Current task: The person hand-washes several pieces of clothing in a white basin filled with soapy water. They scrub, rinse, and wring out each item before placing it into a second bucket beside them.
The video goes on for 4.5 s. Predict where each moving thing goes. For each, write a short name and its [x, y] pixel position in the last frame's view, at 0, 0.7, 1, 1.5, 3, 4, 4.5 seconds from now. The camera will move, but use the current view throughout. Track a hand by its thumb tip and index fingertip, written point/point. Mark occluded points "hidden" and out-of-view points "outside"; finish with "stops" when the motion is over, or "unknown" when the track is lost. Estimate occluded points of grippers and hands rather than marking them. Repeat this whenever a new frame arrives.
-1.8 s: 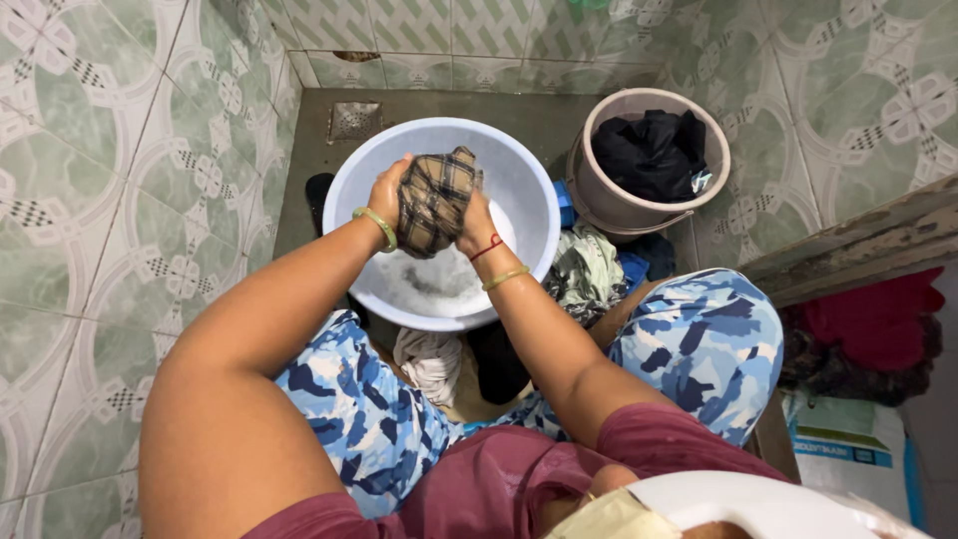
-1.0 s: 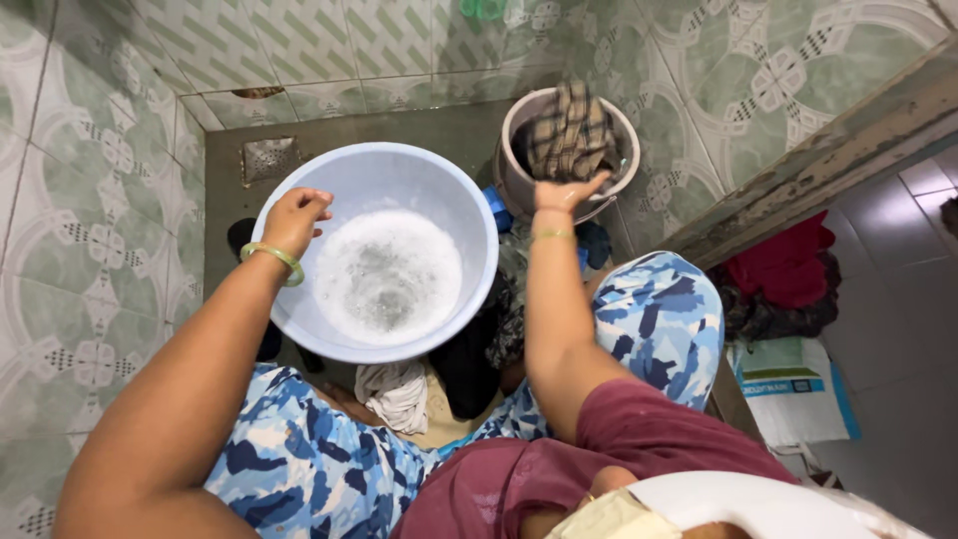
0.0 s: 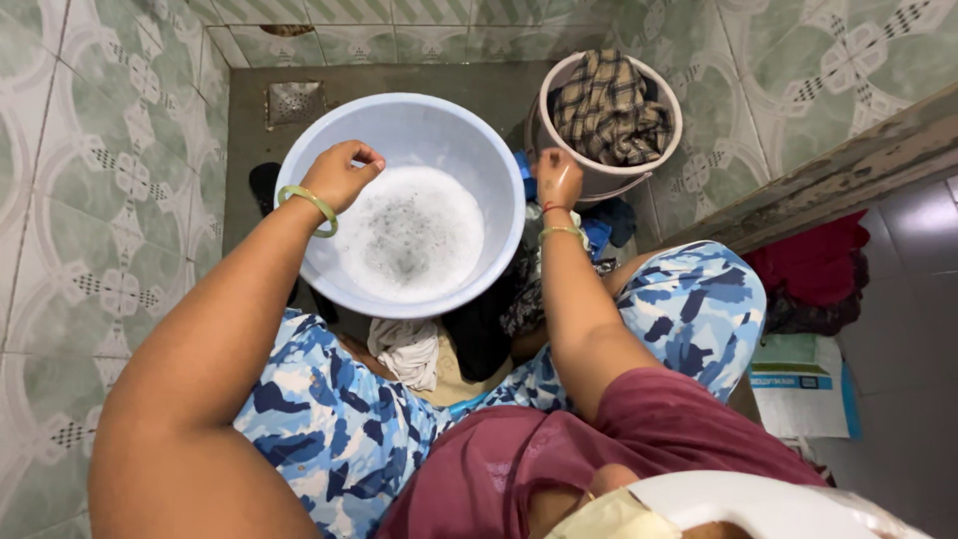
light green garment: [533, 258] [534, 101] [430, 106] [407, 233] [406, 243] [377, 234] [386, 247]
left hand: [378, 167]/[374, 165] [389, 183]/[386, 178] [392, 181]/[376, 148] [364, 217]/[354, 199] [360, 213]/[352, 198] [360, 215]/[355, 199] [359, 221]/[354, 207]
right hand: [545, 153]/[545, 156] [575, 99]/[574, 74] [489, 106]/[496, 71] [388, 235]/[395, 186] [404, 290]/[389, 256] [395, 203]/[387, 194] [386, 273]/[394, 242]

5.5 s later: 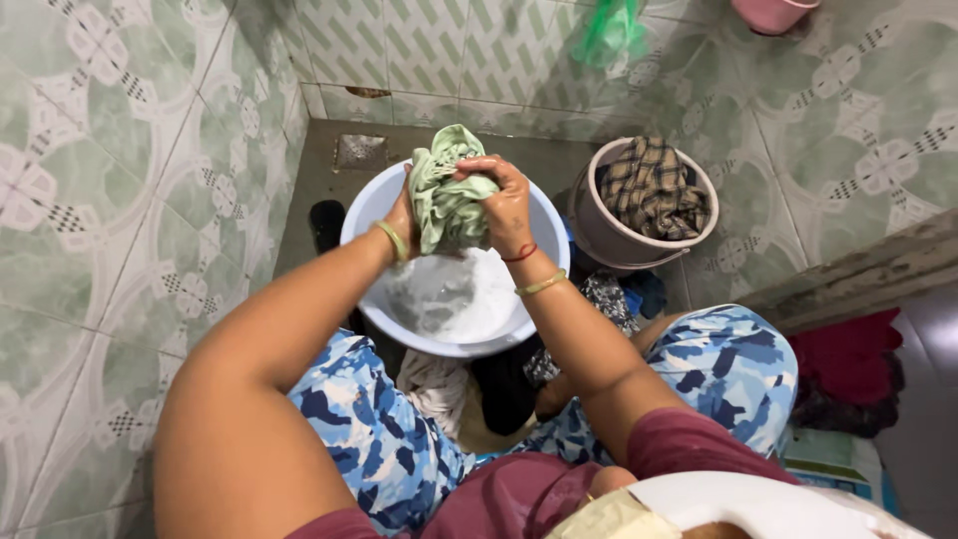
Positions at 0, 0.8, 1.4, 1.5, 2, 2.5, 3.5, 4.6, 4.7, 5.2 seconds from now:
light green garment: [451, 190] [453, 229] [449, 224] [482, 204] [673, 163] [672, 167] stops
white cloth: [434, 388] [434, 388] [434, 388] [434, 388] [434, 388] [434, 388] [437, 385] [443, 243] [448, 253] [454, 271]
left hand: [410, 157]/[470, 176] [445, 199]/[430, 189] [434, 186]/[428, 185] [431, 176]/[432, 176] [409, 206]/[397, 195] [414, 212]/[406, 200] [385, 233]/[379, 224] [360, 214]/[353, 203] [367, 208]/[360, 198] [394, 214]/[389, 204]
right hand: [467, 181]/[463, 164] [472, 203]/[452, 195] [478, 204]/[471, 196] [509, 183]/[502, 176] [691, 133]/[730, 126] [627, 182]/[668, 159] [416, 373]/[405, 372] [467, 251]/[457, 221] [462, 270]/[447, 239] [437, 305]/[430, 300]

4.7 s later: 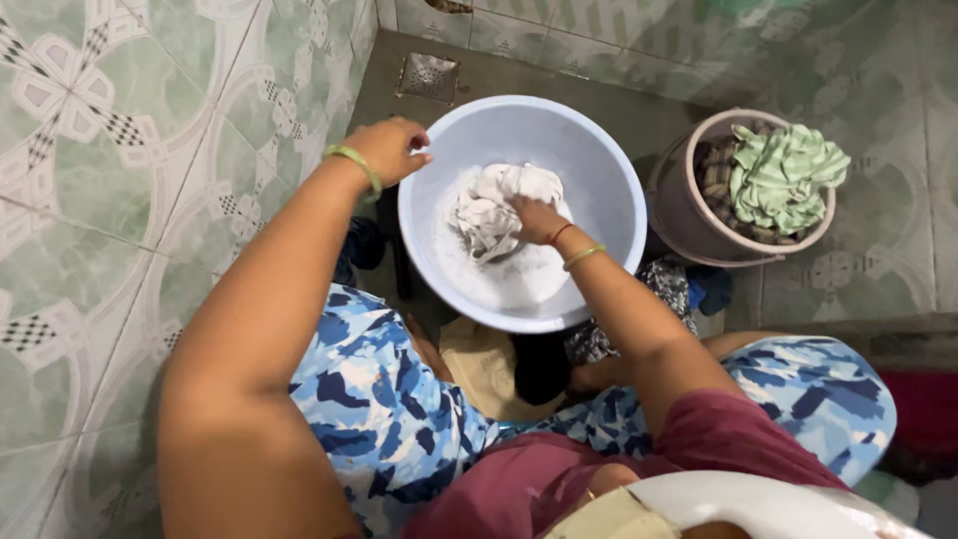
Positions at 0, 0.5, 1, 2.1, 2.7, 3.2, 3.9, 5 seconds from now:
white cloth: [500, 210] [502, 229] [511, 219] [487, 239] [488, 238] [518, 152] [554, 207] [855, 88]
left hand: [427, 160]/[421, 145] [456, 170]/[451, 156] [447, 176]/[442, 165] [450, 184]/[445, 172] [448, 188]/[443, 174] [501, 110]/[517, 148] [549, 228]/[565, 193] [512, 160]/[494, 127]
right hand: [513, 236]/[504, 199] [479, 269]/[472, 260] [483, 265]/[476, 233] [513, 194]/[529, 159] [491, 254]/[493, 225] [537, 164]/[538, 130] [564, 168]/[530, 172] outside/[914, 54]

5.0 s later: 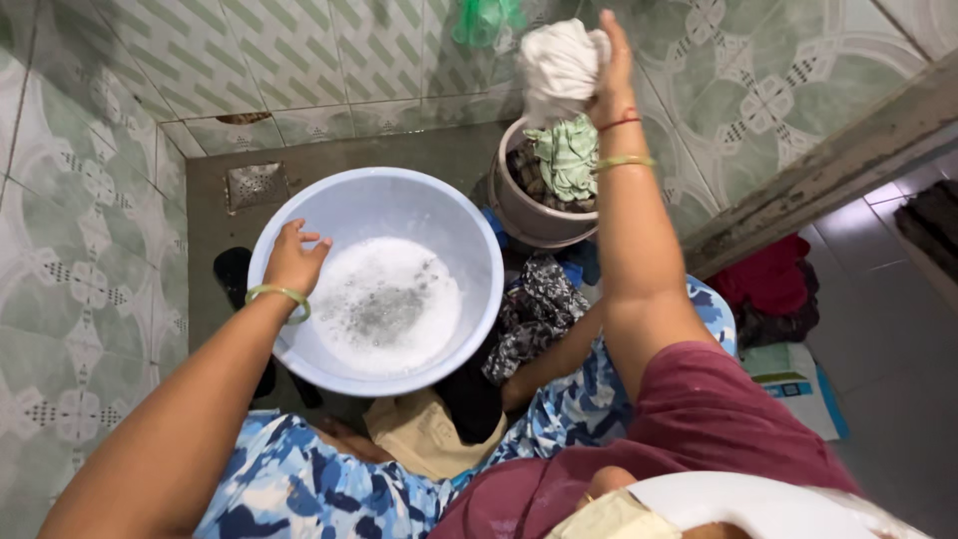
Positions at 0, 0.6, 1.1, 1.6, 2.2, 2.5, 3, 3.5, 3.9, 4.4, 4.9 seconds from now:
white cloth: [560, 69] [575, 136] [586, 129] stops
dark navy garment: hidden hidden hidden outside [270, 39] [418, 167] [354, 226] [375, 293] [388, 276] [371, 298] [374, 282]
left hand: [328, 240]/[299, 218] [306, 264]/[301, 248] [302, 254]/[291, 238] [308, 267]/[304, 252] [275, 217]/[277, 217] [297, 224]/[266, 187] [334, 278]/[313, 228] [318, 295]/[309, 269] [325, 288]/[319, 265] [319, 279]/[314, 255] [316, 290]/[304, 270]
right hand: [610, 21]/[578, 33] [536, 139]/[572, 118] [301, 229]/[321, 156] [161, 32]/outside [319, 40]/[304, 17] [413, 221]/[404, 213] [388, 256]/[376, 235] [371, 331]/[370, 262] [368, 328]/[361, 288] [362, 320]/[344, 304] [382, 324]/[371, 263]

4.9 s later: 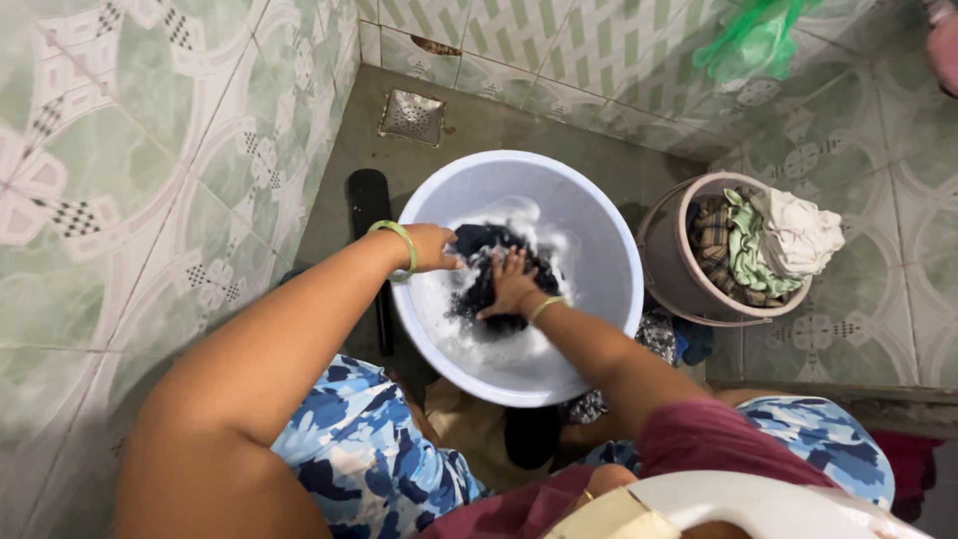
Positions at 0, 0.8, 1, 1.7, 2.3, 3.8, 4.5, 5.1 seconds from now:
dark navy garment: [501, 279] [481, 285] [476, 295] [514, 256] [559, 253] [767, 256] [778, 259] [758, 259]
left hand: [459, 268]/[451, 238] [461, 273]/[454, 246] [461, 273]/[456, 249] [497, 223]/[469, 197] [534, 209]/[570, 221] [500, 253]/[484, 229] [493, 265]/[483, 246] [460, 285]/[451, 261]
right hand: [481, 317]/[498, 252] [505, 316]/[465, 257] [467, 312]/[458, 255] [544, 262]/[541, 225] [582, 269]/[602, 219] [746, 269]/[823, 239] [726, 284]/[805, 244] [470, 402]/[479, 342]

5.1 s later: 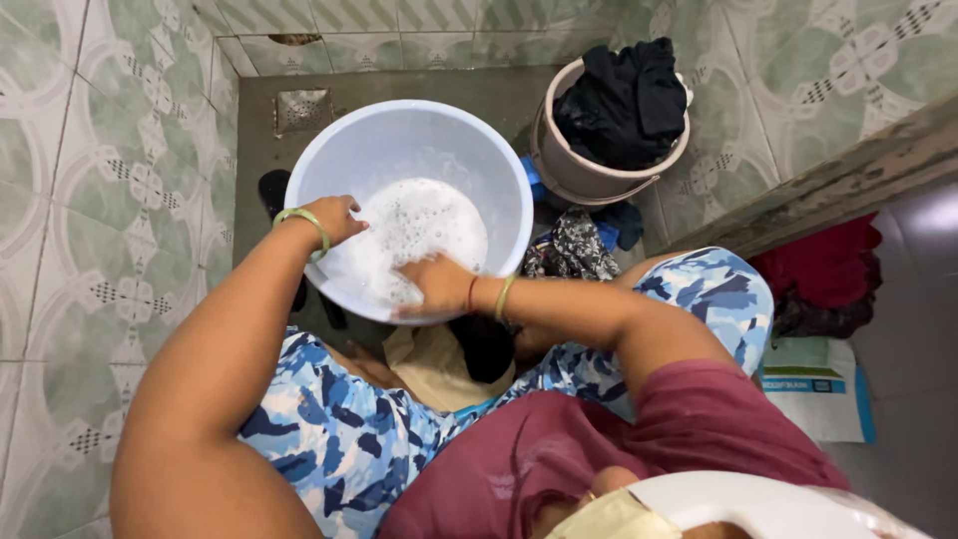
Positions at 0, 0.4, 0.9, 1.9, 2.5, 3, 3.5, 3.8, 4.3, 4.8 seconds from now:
black-and-white patterned garment: [570, 252] [570, 252] [570, 252] [460, 189] [308, 140] [377, 124] [406, 174] [393, 180] [393, 180] [380, 201]
bluish-white plastic basin: [407, 211] [410, 178] [420, 139] [419, 137] [419, 137] [419, 137] [419, 137] [413, 140] [427, 166] [435, 196]
left hand: [365, 226]/[354, 209] [367, 242]/[358, 225] [371, 241]/[359, 224] [407, 151]/[396, 112] [218, 89]/[214, 35] [330, 157]/[312, 113] [350, 185]/[338, 158] [346, 190]/[336, 167] [352, 204]/[340, 180] [352, 204]/[346, 182]
right hand: [400, 319]/[396, 268] [443, 284]/[429, 270] [535, 201]/[554, 171] [425, 229]/[422, 177] [476, 117]/[457, 100] [428, 99]/[445, 46] [471, 142]/[483, 125] [420, 231]/[424, 206] [425, 261]/[429, 260] [398, 277]/[399, 257]

